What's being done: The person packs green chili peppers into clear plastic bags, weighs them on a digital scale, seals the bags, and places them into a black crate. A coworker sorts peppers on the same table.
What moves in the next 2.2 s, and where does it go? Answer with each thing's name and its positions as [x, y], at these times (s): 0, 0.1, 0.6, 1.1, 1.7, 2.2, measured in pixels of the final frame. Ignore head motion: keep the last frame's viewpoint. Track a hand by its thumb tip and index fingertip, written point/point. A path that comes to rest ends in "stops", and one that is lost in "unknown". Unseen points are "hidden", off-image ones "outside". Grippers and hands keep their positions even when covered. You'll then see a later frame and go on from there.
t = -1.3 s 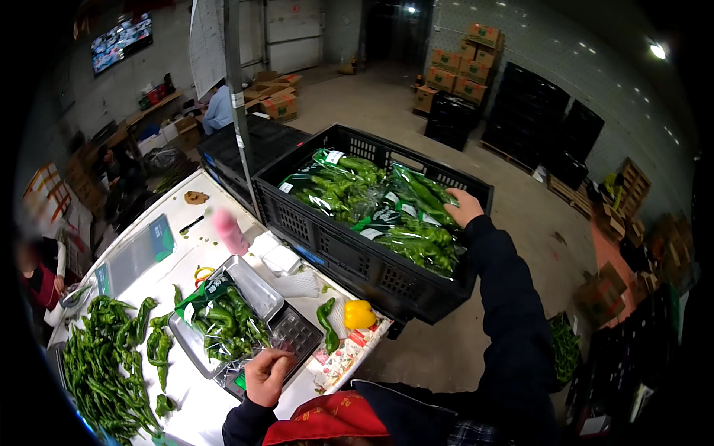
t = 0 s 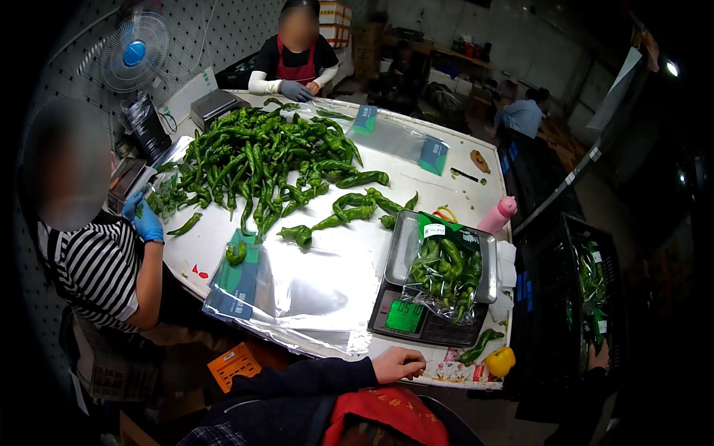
left hand: [423, 365]/[423, 370] [421, 369]/[420, 374] [425, 385]/[422, 392] [442, 412]/[438, 416] [490, 423]/[486, 426] [554, 320]/[549, 326]
right hand: [591, 346]/[604, 339] [586, 348]/[598, 340] [581, 347]/[593, 338] [591, 386]/[600, 374] [580, 411]/[581, 398] [567, 414]/[577, 402]

